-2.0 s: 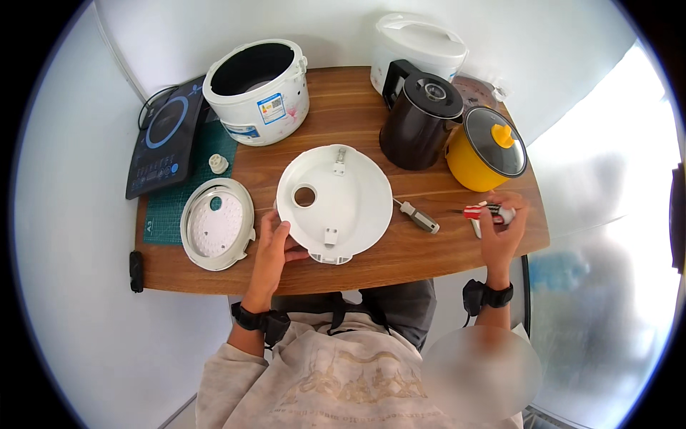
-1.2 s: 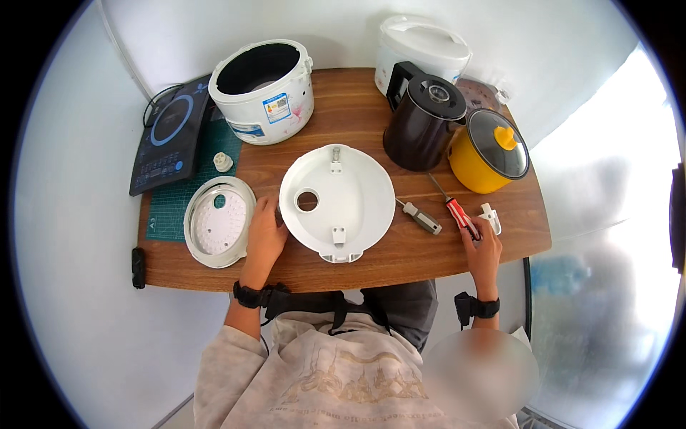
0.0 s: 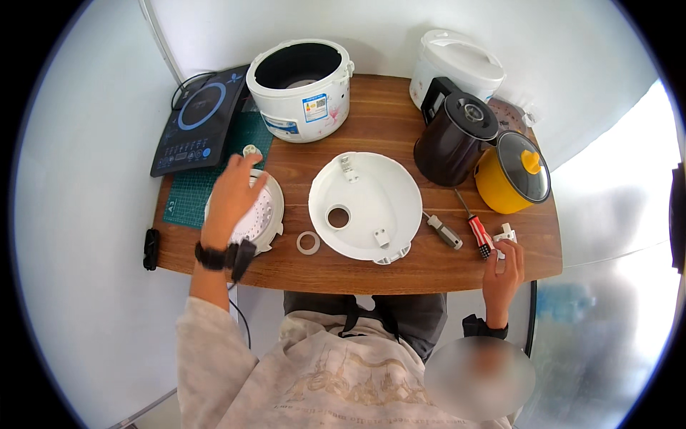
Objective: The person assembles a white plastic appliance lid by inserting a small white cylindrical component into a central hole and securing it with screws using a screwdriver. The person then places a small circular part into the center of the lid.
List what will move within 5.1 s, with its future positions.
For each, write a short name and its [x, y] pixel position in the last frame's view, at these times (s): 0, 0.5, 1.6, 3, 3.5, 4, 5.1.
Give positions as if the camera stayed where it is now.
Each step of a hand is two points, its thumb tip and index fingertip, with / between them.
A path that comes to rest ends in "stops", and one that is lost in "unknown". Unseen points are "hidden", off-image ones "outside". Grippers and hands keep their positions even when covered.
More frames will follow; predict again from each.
white plastic rice cooker lid: [366, 206] [365, 204] [415, 183] [394, 198] [389, 200] [393, 190] [308, 183]
small white cylindrical steam valve: [252, 153] [256, 157] [315, 210] [395, 200] [393, 198] hidden [269, 212]
left hand: [264, 177]/[260, 158] [254, 161]/[255, 145] [322, 223]/[313, 190] [403, 230]/[404, 191] [395, 221]/[398, 187] [384, 222]/[369, 189] [238, 214]/[250, 186]
right hand: [494, 254]/[497, 245] [396, 268]/[386, 247] [457, 247]/[453, 215] [433, 255]/[424, 234] [430, 259]/[421, 237] [411, 265]/[423, 249] [339, 283]/[336, 269]

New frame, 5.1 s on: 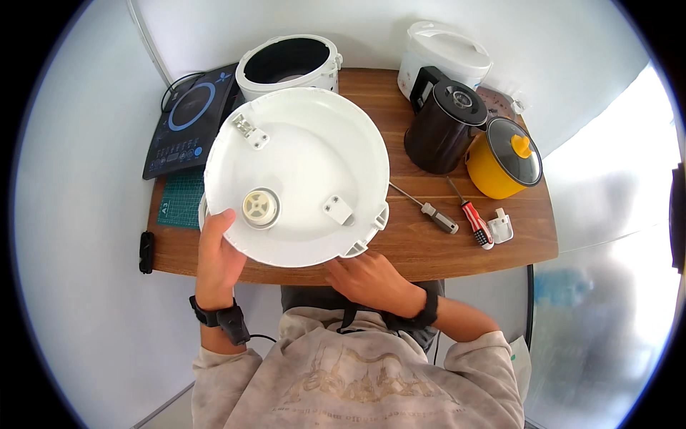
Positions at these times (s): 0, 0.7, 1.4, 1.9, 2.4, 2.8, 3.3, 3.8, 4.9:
white plastic rice cooker lid: [297, 177] [315, 197] [396, 222] stops
small white cylindrical steam valve: [259, 207] [271, 222] [370, 236] stops
left hand: [228, 210]/[239, 182] [240, 218]/[255, 193] [352, 220]/[361, 206] [355, 220]/[364, 207] [358, 231]/[366, 212] [361, 239]/[365, 215] [361, 239]/[366, 215] [359, 242]/[365, 214] [362, 247]/[364, 211]
right hand: [335, 275]/[330, 261] [346, 247]/[339, 221] [377, 259]/[376, 229] [371, 250]/[368, 224] [374, 255]/[370, 227] [372, 252]/[368, 226] [381, 241]/[374, 225] [382, 245]/[373, 226] [376, 252]/[370, 225]

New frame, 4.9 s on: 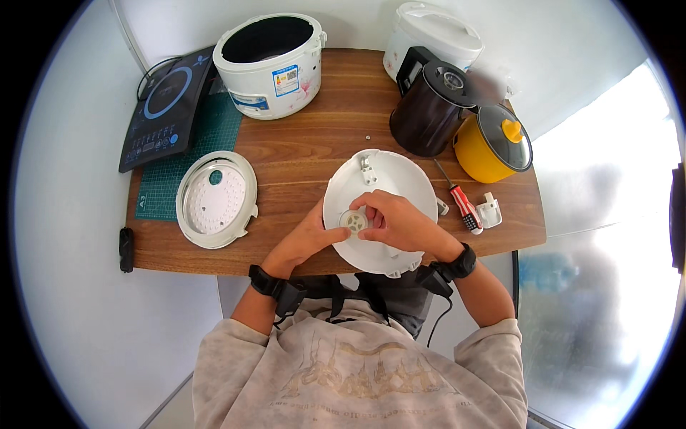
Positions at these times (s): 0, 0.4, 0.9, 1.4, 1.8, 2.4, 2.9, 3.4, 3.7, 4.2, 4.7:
left hand: [348, 234]/[349, 195] [349, 236]/[350, 194] [351, 230]/[351, 195] [352, 229]/[351, 194] [352, 233]/[350, 195] [348, 225]/[348, 195] stops
right hand: [363, 239]/[356, 210] [364, 236]/[367, 215] [370, 224]/[371, 211] [364, 226]/[368, 207] [363, 230]/[365, 210] [361, 210]/[366, 209] [360, 205]/[368, 213] [356, 206]/[363, 210] [359, 212]/[357, 208] [357, 209]/[357, 205] [361, 213]/[365, 211]

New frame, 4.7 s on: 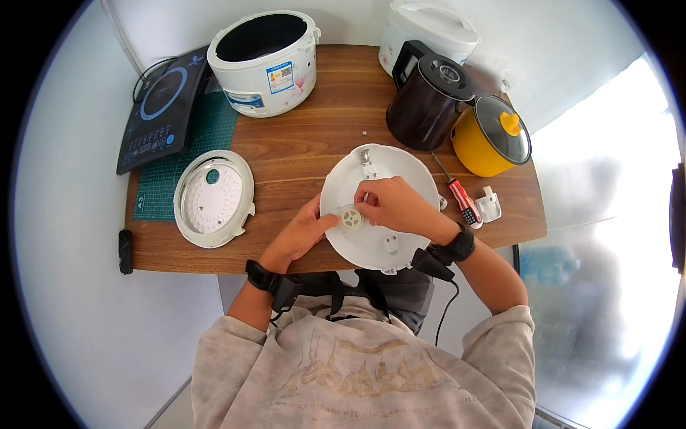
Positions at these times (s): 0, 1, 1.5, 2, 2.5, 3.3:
right hand: [359, 209]/[363, 206] [363, 225]/[364, 208] [360, 223]/[360, 206] [363, 221]/[361, 205] [362, 219]/[361, 207] [358, 207]/[365, 206]

